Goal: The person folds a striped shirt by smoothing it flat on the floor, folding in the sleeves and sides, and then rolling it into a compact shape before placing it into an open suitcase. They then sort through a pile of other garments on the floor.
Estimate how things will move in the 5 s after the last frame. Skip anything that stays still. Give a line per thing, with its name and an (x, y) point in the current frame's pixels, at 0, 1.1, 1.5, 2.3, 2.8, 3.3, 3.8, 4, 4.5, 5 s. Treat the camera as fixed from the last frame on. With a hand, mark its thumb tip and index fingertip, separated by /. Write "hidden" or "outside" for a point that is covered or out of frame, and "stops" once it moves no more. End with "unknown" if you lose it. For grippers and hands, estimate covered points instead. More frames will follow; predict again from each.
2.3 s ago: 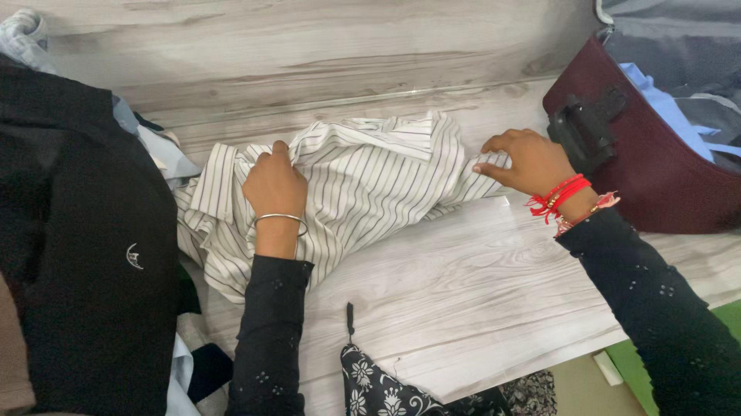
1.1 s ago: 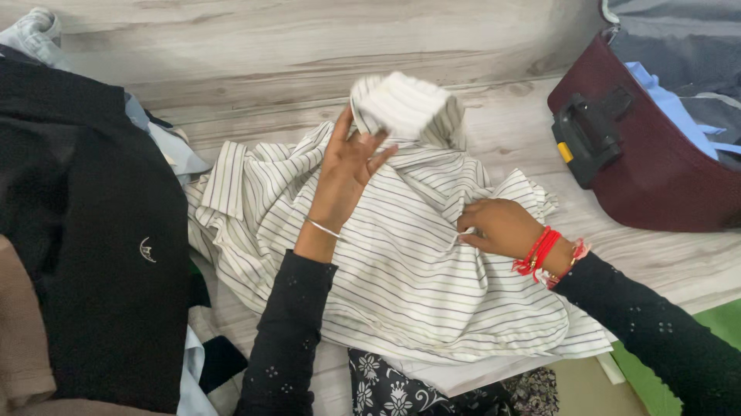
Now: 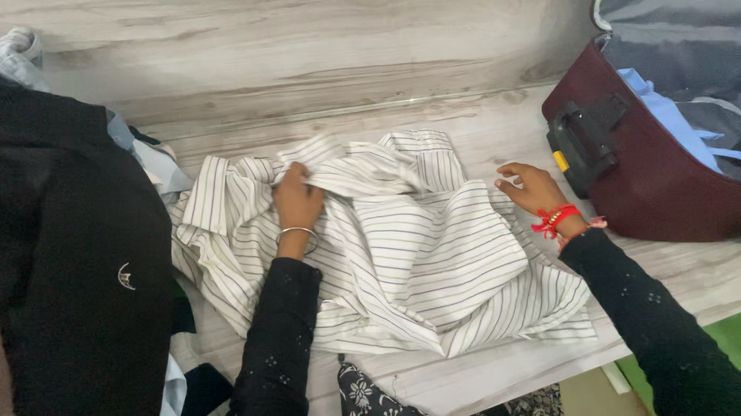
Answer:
left hand: (315, 184)/(306, 173) (276, 160)/(237, 129) (382, 202)/(384, 196) (373, 195)/(376, 194) (376, 194)/(376, 199) (373, 194)/(378, 195) (380, 199)/(374, 203) stops
right hand: (496, 183)/(500, 171) outside (410, 141)/(408, 130) (386, 188)/(396, 148) (387, 193)/(401, 156) (388, 193)/(401, 161) (386, 191)/(393, 161) (379, 196)/(391, 162) (388, 190)/(398, 167) (386, 191)/(398, 171)

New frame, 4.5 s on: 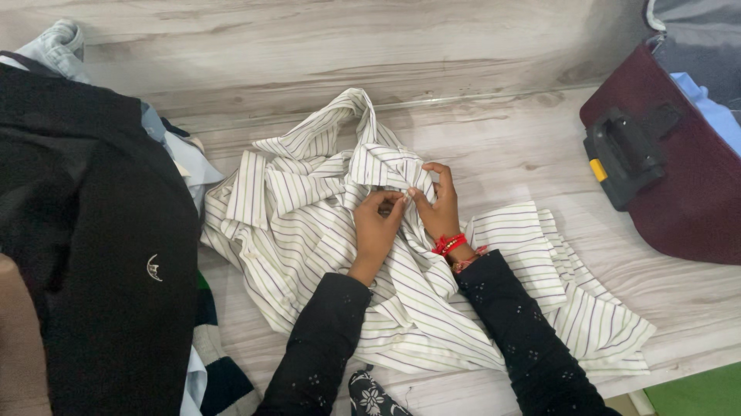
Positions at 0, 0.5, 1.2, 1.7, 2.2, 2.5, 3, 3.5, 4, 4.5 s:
left hand: (404, 199)/(401, 196) (404, 200)/(398, 199) (409, 201)/(395, 197) (393, 197)/(390, 197) (391, 197)/(392, 196) (392, 196)/(393, 197) (395, 196)/(398, 195) (399, 198)/(395, 200) (405, 199)/(398, 201) (386, 187)/(378, 193)
right hand: (411, 190)/(423, 167) (409, 191)/(423, 170) (413, 196)/(415, 172) (408, 195)/(411, 179) (404, 196)/(410, 189) (404, 198)/(403, 191) (407, 195)/(404, 189) (404, 197)/(404, 191) (407, 192)/(408, 192) (400, 207)/(401, 206)

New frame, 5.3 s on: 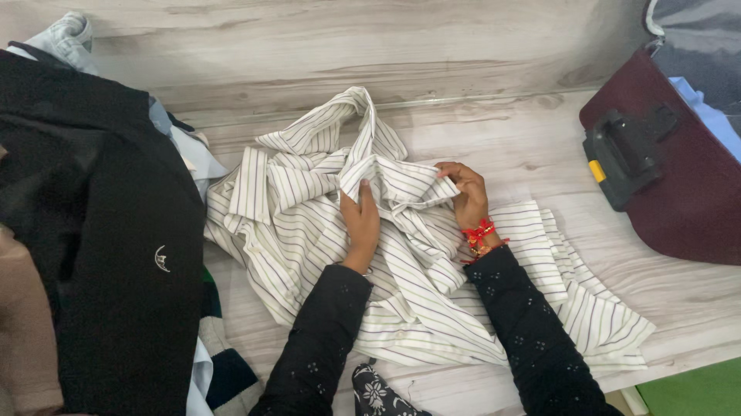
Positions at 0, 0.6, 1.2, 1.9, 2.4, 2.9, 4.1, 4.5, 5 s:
left hand: (365, 183)/(360, 170) (364, 185)/(353, 180) (369, 187)/(363, 180) (392, 185)/(390, 184) (405, 195)/(403, 189) (399, 193)/(399, 188) (386, 190)/(401, 187) (398, 195)/(399, 192) (399, 201)/(401, 195)
right hand: (461, 186)/(439, 176) (449, 189)/(438, 174) (434, 186)/(424, 173) (406, 189)/(409, 180) (417, 194)/(411, 179) (409, 200)/(411, 190) (413, 192)/(413, 187) (412, 197)/(411, 191) (410, 205)/(405, 196)

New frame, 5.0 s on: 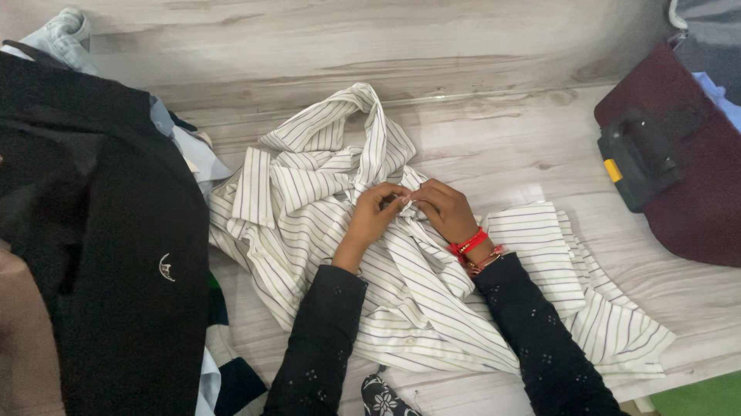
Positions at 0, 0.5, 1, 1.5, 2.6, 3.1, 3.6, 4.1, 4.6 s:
white striped shirt: (409, 253) (409, 251) (410, 257) (411, 254) (419, 249) (429, 254) (417, 199) (396, 151) (420, 204)
left hand: (405, 200)/(408, 195) (405, 199)/(403, 199) (410, 197)/(407, 197) (416, 210)/(412, 196) (333, 178)/(325, 167) (350, 162)/(330, 157) (260, 54)/(265, 60) (116, 58)/(113, 95) (325, 133)/(310, 91)
right hand: (417, 205)/(411, 196) (419, 200)/(418, 193) (422, 202)/(420, 196) (426, 193)/(426, 185) (688, 144)/(693, 138) (578, 216)/(590, 186) (546, 143)/(553, 123) (666, 143)/(671, 99) (573, 160)/(569, 139)

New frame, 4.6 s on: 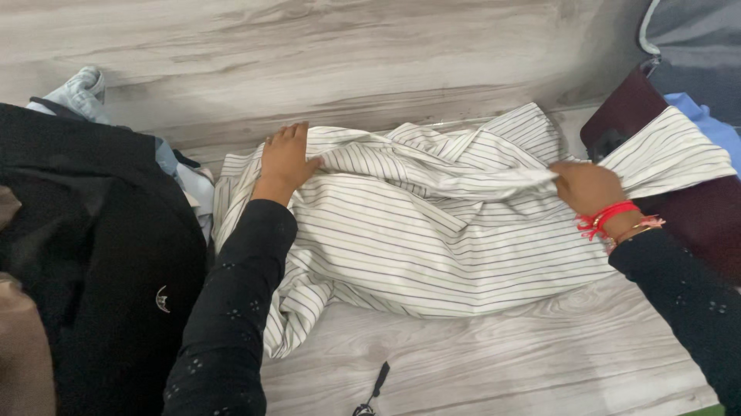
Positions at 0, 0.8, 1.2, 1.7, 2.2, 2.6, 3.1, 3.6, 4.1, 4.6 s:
white striped shirt: (411, 225) (419, 205) (408, 261) (402, 275) (388, 282) (375, 199) (336, 115) (418, 278) (409, 260) (403, 261)
left hand: (321, 159)/(307, 121) (206, 187)/(210, 167) (452, 359)/(449, 257) (289, 251)/(319, 200) (292, 337)/(289, 291) (278, 195)/(287, 180) (160, 41)/outside (265, 402)/(271, 324) (288, 396)/(309, 303) (283, 292)/(310, 273)
right hand: (559, 182)/(555, 162) (683, 254)/(667, 226) outside (531, 219)/(528, 210) (606, 329)/(610, 280) (506, 231)/(500, 210) unknown

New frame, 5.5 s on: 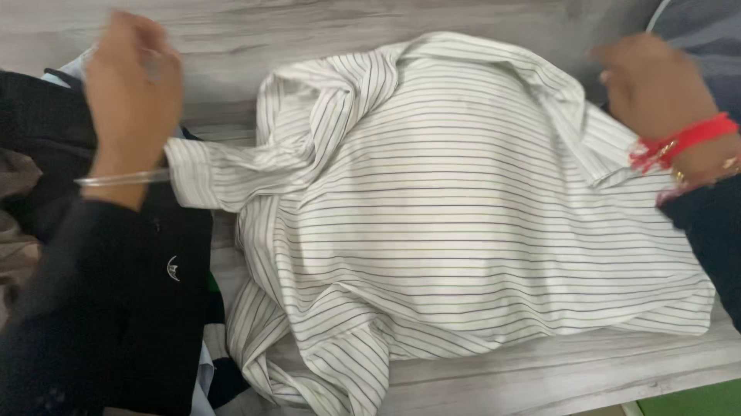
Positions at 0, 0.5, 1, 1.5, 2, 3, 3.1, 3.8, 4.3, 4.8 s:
white striped shirt: (440, 214) (440, 251) (442, 285) (417, 247) (416, 249) (423, 264) (426, 272) (411, 267) (410, 263) (424, 242)
left hand: (167, 68)/(165, 61) (347, 407)/(372, 318) (381, 265)/(371, 250) (328, 180)/(294, 146) (328, 178)/(295, 144) outside/(348, 369) outside/(351, 399) (311, 190)/(298, 145) (312, 163)/(304, 156) (343, 202)/(334, 171)
right hand: (613, 87)/(598, 70) (533, 271)/(527, 237) (540, 229)/(542, 209) (506, 184)/(498, 165) (480, 207)/(473, 177) (568, 319)/(563, 282) (562, 333)/(547, 299) (428, 237)/(418, 218) (416, 229)/(408, 203) (493, 152)/(496, 138)

